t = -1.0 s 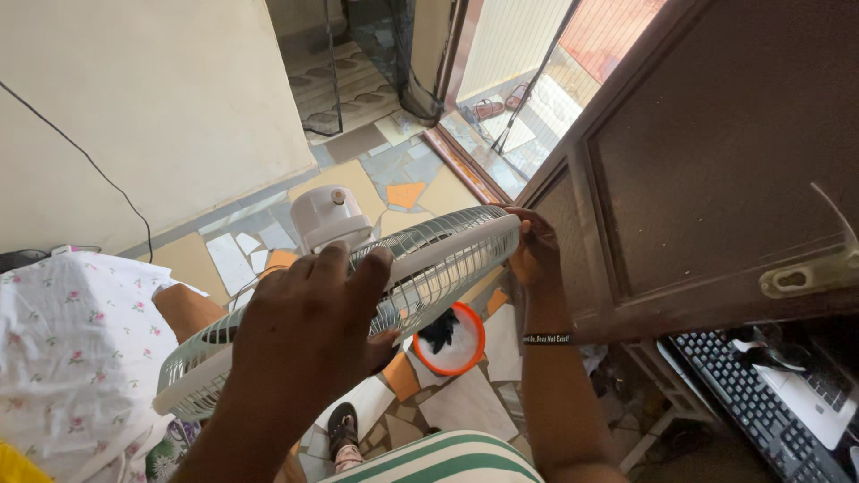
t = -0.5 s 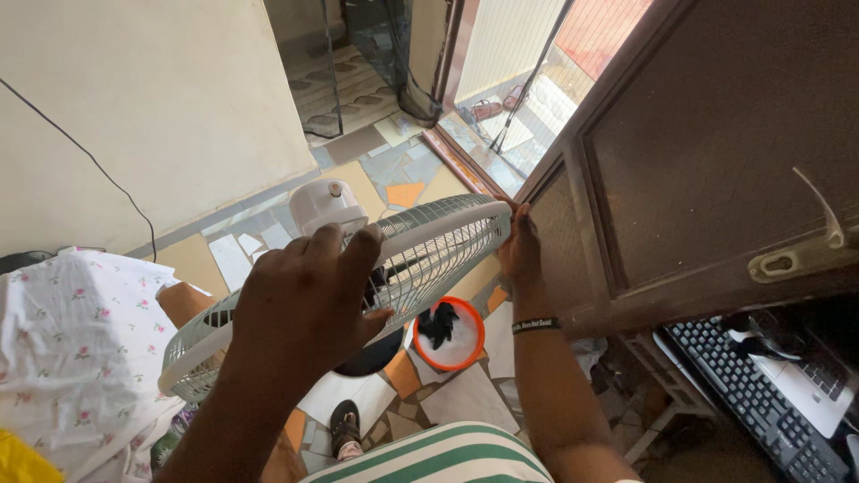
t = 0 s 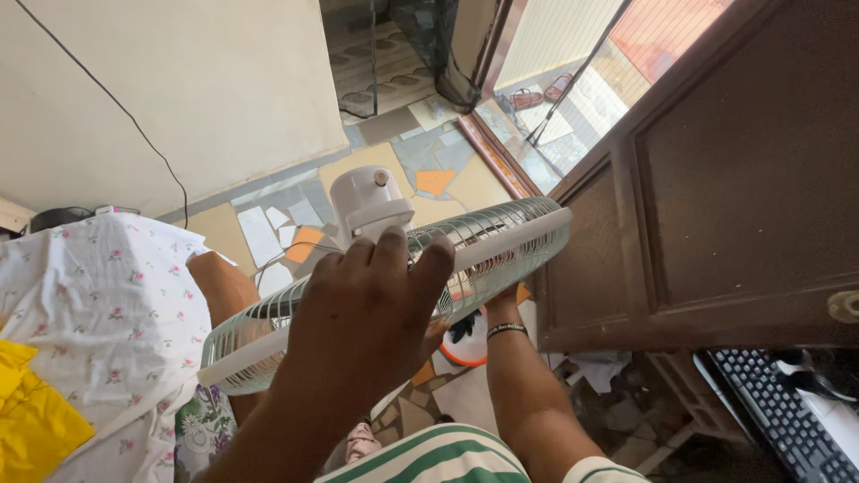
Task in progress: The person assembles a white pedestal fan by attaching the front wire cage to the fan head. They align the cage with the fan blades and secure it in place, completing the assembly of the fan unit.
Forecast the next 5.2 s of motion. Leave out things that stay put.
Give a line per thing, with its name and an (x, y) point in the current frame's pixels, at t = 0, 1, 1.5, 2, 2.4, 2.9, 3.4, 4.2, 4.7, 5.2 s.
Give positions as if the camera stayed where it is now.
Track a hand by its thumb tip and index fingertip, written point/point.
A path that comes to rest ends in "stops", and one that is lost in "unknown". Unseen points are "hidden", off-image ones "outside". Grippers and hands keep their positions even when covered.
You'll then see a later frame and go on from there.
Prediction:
white pedestal fan with wire cage: (396, 275) (403, 274) (400, 282) (398, 278) (380, 282) (383, 299) (369, 300) (354, 311) (358, 307) (393, 281)
left hand: (446, 330)/(434, 252) (447, 322)/(443, 247) (439, 292)/(447, 241) (443, 298)/(445, 252) (461, 304)/(434, 234) (412, 347)/(367, 231) (387, 353)/(322, 257) (360, 358)/(272, 274) (316, 381)/(227, 291) (295, 386)/(226, 293)
right hand: (473, 247)/(473, 236) (482, 252)/(485, 237) (481, 255)/(488, 238) (583, 216)/(574, 200) (444, 328)/(421, 183) (451, 312)/(435, 218) (444, 309)/(429, 213) (407, 330)/(359, 242) (348, 367)/(245, 281) (316, 373)/(238, 308)

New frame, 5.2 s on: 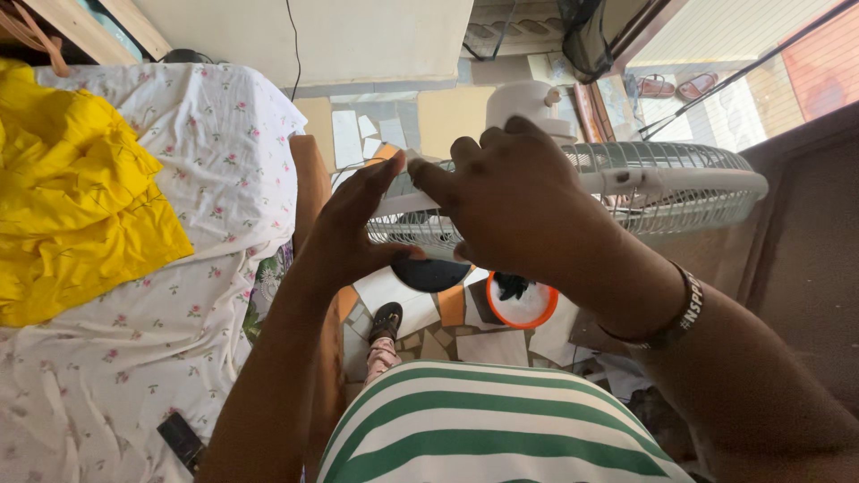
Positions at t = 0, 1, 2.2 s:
white pedestal fan with wire cage: (564, 195) (557, 195) (540, 187)
left hand: (419, 264)/(399, 155) (376, 231)/(382, 200) (371, 232)/(360, 225)
right hand: (463, 253)/(424, 167) (458, 238)/(422, 168) (417, 250)/(376, 192)

